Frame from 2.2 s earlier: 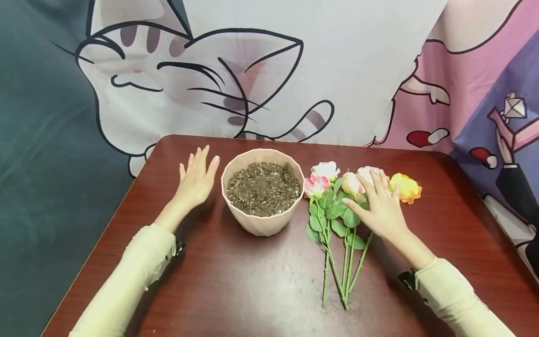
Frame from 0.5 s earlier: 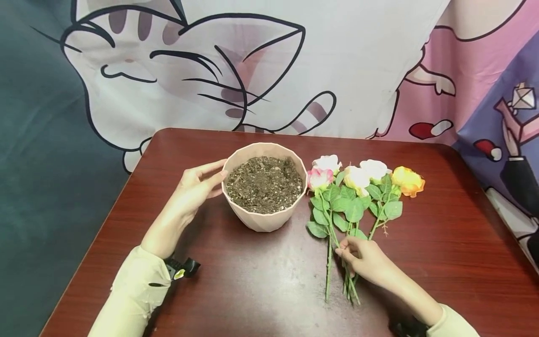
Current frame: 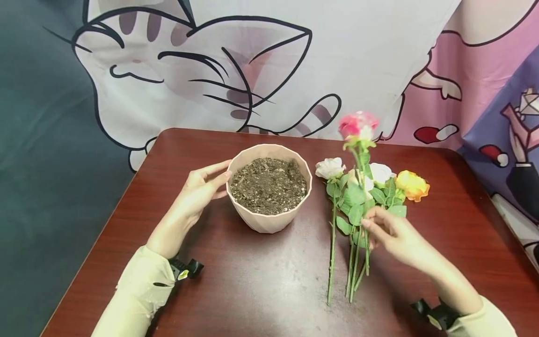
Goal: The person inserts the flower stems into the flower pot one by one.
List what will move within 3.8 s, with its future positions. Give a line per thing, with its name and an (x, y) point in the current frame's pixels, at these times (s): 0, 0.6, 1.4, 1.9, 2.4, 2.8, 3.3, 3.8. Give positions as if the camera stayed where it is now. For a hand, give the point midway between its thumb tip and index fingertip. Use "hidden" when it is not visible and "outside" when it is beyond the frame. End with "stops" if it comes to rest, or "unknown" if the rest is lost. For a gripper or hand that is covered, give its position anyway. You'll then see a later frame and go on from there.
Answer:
red-pink rose: (363, 187) (371, 112) (293, 99) (262, 109) (250, 114) (251, 112) stops
right hand: (363, 227) (354, 155) (271, 135) (255, 149) (249, 157) (248, 157) (253, 155) (324, 155)

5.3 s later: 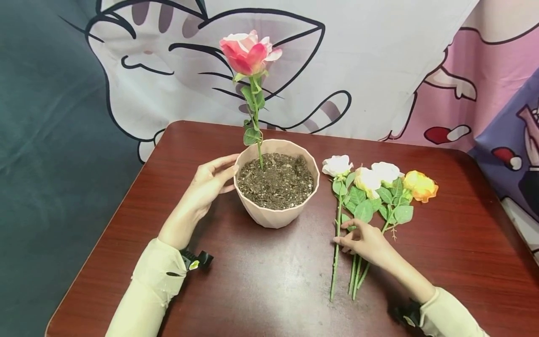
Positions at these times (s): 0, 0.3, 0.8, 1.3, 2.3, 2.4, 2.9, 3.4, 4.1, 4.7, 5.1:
cream blush rose: (339, 215) (340, 214) (342, 214) (348, 210) (381, 161) (386, 152) (428, 93) (385, 72) (327, 77) (303, 82) (293, 89)
right hand: (337, 236) (338, 241) (341, 240) (344, 239) (366, 201) (369, 194) (391, 141) (352, 113) (302, 127) (292, 133) (285, 141)

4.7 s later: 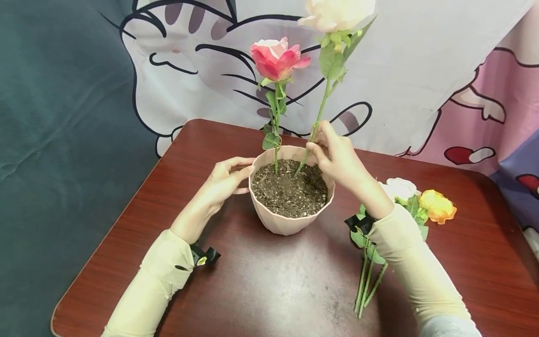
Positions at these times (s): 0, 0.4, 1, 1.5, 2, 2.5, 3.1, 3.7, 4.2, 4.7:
cream blush rose: (328, 91) (317, 97) (339, 99) stops
pale yellow rose: (367, 242) (367, 242) (367, 242) (367, 242) (367, 242) (367, 242) (367, 242) (367, 242) (381, 243) (369, 239)
right hand: (311, 141) (303, 148) (307, 152) (318, 145) (352, 151) (363, 174) (373, 231) (366, 260) stops

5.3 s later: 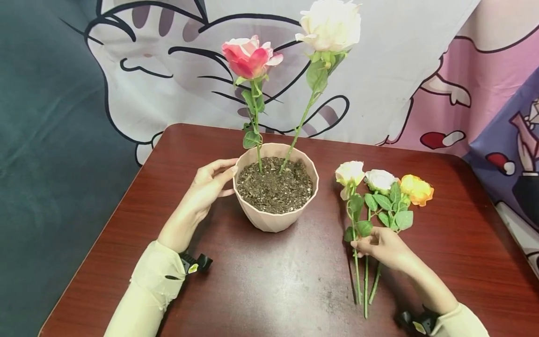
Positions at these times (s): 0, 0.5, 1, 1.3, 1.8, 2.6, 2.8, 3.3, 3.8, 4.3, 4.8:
pale yellow rose: (354, 220) (366, 194) (384, 169) (411, 150) (413, 126) (355, 129) (348, 133) (339, 133) (321, 135) (336, 136) (334, 135)
right hand: (355, 246) (357, 230) (363, 199) (368, 177) (367, 155) (323, 158) (318, 163) (313, 163) (300, 170) (310, 168) (332, 173)

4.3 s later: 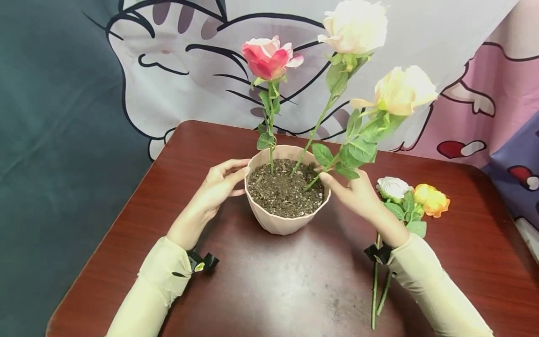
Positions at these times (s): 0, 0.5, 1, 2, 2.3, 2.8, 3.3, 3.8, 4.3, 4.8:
white rose: (378, 240) (378, 240) (378, 240) (378, 240) (386, 238) (386, 236) (386, 236) (385, 231) (397, 221) (423, 212)
right hand: (322, 172) (345, 178) (371, 198) (383, 249) (375, 254) (377, 258) (378, 257) (380, 254) (384, 252) (394, 241)

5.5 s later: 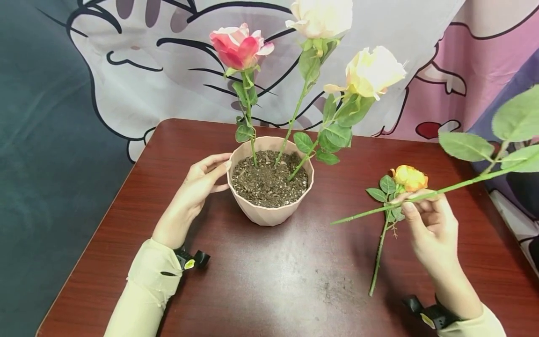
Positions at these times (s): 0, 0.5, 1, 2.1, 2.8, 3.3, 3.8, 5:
white rose: (476, 180) (496, 183) (464, 140) (275, 102) (221, 109) (213, 100) (191, 108) (187, 108)
right hand: (409, 200) (416, 183) (358, 157) (258, 155) (239, 162) (232, 158) (231, 164) (234, 165)

